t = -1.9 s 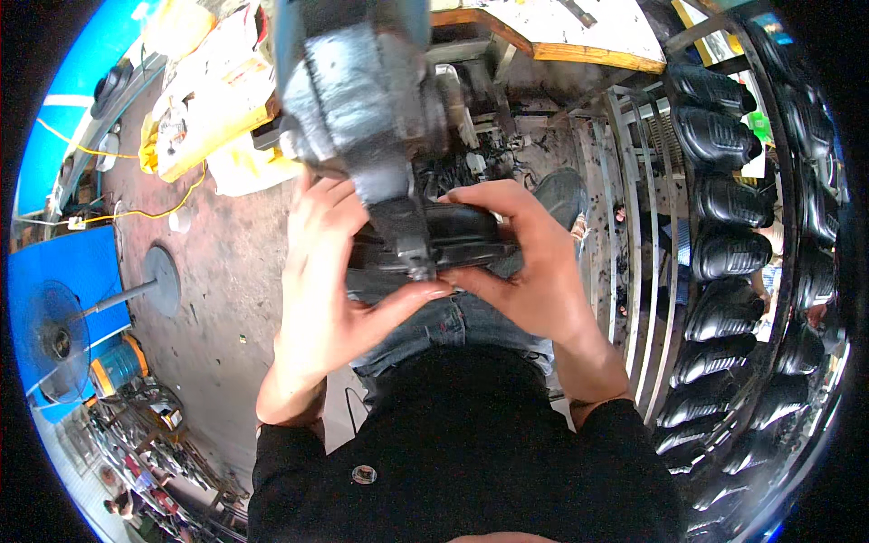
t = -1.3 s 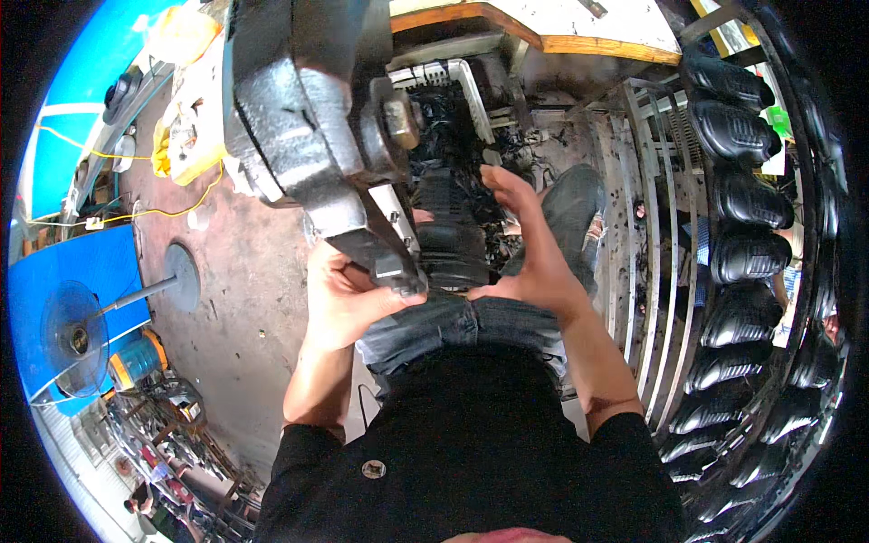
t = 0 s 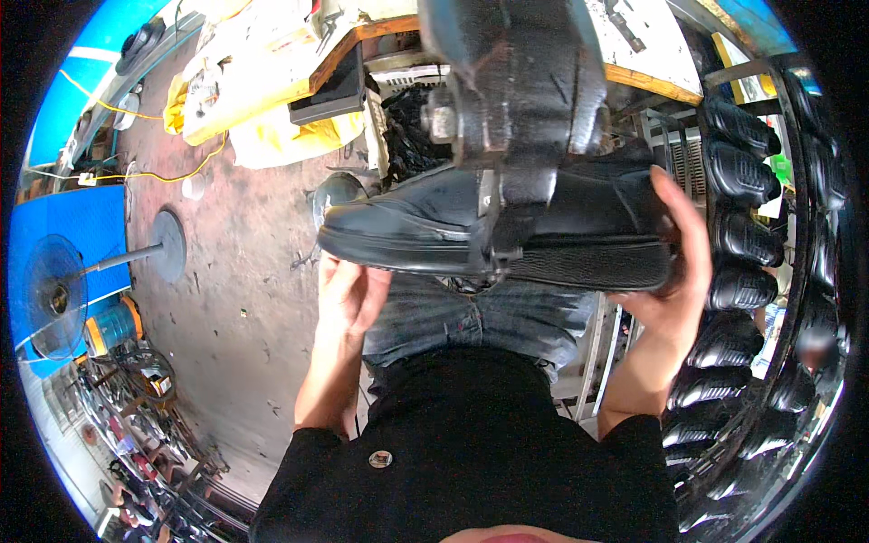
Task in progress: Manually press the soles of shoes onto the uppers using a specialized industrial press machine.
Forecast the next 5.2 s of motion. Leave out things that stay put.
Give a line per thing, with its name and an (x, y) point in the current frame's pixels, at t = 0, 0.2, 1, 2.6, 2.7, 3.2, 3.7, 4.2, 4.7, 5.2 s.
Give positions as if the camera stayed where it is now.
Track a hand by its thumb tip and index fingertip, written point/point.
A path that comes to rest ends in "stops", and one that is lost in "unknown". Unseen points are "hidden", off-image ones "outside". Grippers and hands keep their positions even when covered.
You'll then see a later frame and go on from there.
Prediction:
black leather shoe: (496, 224) (447, 226) (489, 245) (509, 250) (515, 250) (536, 245) (764, 443) hidden hidden hidden
left hand: (353, 261)/(357, 215) (301, 268)/(295, 212) (471, 299)/(442, 193) (432, 337)/(404, 265) (435, 336)/(407, 269) (423, 327)/(402, 262) (544, 297)/(568, 277) (576, 355)/(591, 351) (588, 366)/(600, 362) (569, 347)/(581, 340)
right hand: (603, 287)/(658, 179) (549, 293)/(595, 181) (498, 301)/(521, 186) (677, 199)/(620, 133) (682, 202)/(623, 130) (701, 246)/(640, 171) (719, 530)/(753, 515) unknown

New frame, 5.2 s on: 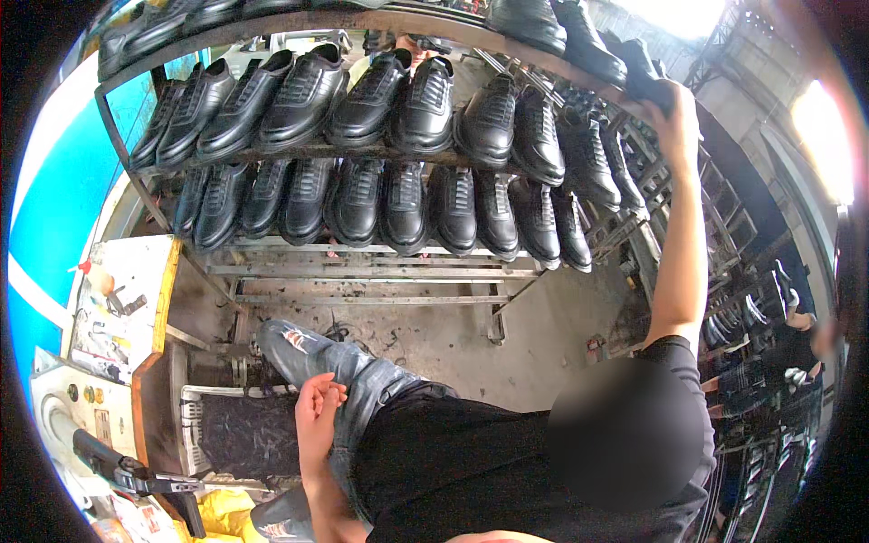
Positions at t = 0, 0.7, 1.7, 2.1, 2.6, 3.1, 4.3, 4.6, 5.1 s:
black leather shoe: hidden (617, 97) (221, 394) (220, 454) (218, 484) (225, 469) (228, 414) (214, 413) (230, 473)
left hand: (334, 391)/(333, 378) (312, 408)/(299, 391) (249, 463)/(208, 473) (242, 519)/(212, 523) (247, 537)/outside (242, 475)/(209, 472) (243, 478)/(214, 470) (239, 490)/(224, 486) outside
right hand: (655, 103)/(667, 84) (612, 116)/(653, 108) (249, 318)/(223, 277) (244, 392)/(206, 363) (239, 451)/(198, 427) (245, 467)/(203, 452) (266, 362)/(209, 339) (245, 367)/(178, 330) (248, 442)/(185, 415)

